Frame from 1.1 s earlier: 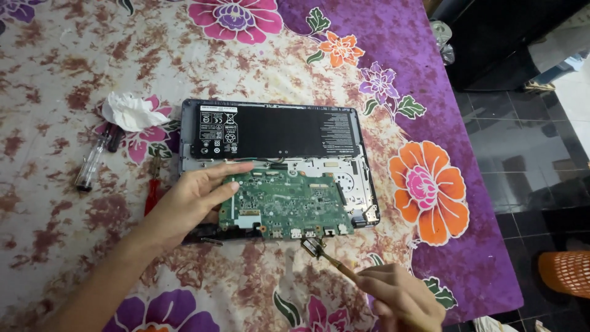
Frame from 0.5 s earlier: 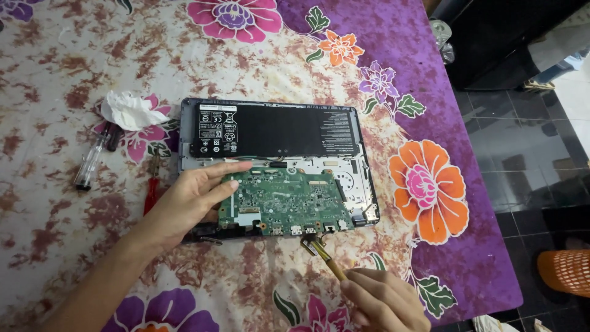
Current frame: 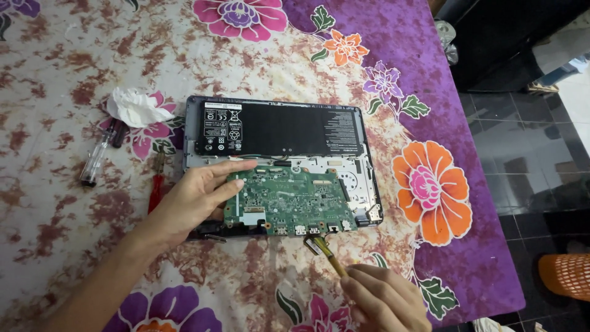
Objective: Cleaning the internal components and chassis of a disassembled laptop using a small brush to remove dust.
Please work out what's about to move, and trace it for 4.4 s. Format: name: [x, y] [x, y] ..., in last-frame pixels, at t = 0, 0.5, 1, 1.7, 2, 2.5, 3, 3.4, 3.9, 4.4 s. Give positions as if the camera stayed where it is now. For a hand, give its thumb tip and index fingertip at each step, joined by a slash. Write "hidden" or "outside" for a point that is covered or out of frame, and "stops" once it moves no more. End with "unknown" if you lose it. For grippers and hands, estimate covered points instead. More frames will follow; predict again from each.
small wooden-handled brush: [337, 267] [336, 266] [317, 284] [318, 270] [316, 270] [294, 269] [293, 276] [301, 269] [330, 270] [332, 270]
right hand: [347, 302]/[342, 279] [340, 300]/[339, 279] [346, 309]/[334, 298] [327, 312]/[325, 286] [320, 309]/[321, 289] [296, 310]/[297, 286] [299, 317]/[299, 295] [309, 310]/[307, 287] [343, 309]/[339, 289] [343, 305]/[340, 287]

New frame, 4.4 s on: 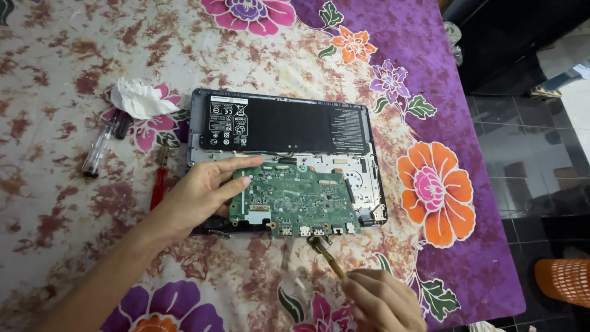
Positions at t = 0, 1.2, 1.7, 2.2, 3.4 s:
small wooden-handled brush: [336, 268] [355, 265] [375, 265] [351, 269] [328, 272]
right hand: [348, 304]/[344, 286] [371, 298]/[362, 281] [396, 304]/[384, 281] [378, 306]/[366, 286] [335, 299]/[331, 296]

